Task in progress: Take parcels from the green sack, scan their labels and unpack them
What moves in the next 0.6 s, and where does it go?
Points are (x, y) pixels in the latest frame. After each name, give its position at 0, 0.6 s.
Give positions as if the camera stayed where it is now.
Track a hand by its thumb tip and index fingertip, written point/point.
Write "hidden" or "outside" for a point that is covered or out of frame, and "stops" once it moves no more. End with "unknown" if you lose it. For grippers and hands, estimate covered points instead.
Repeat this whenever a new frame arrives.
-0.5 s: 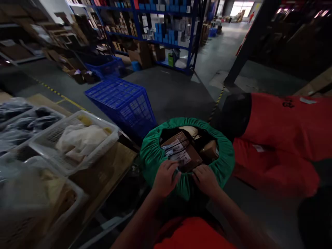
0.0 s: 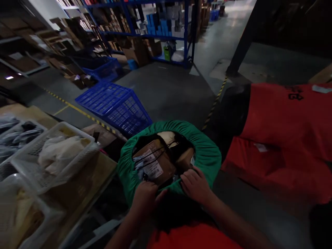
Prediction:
green sack of parcels: (168, 168) (158, 159)
left hand: (164, 191)/(156, 196) (143, 181)/(139, 191)
right hand: (183, 182)/(180, 178) (156, 166)/(161, 163)

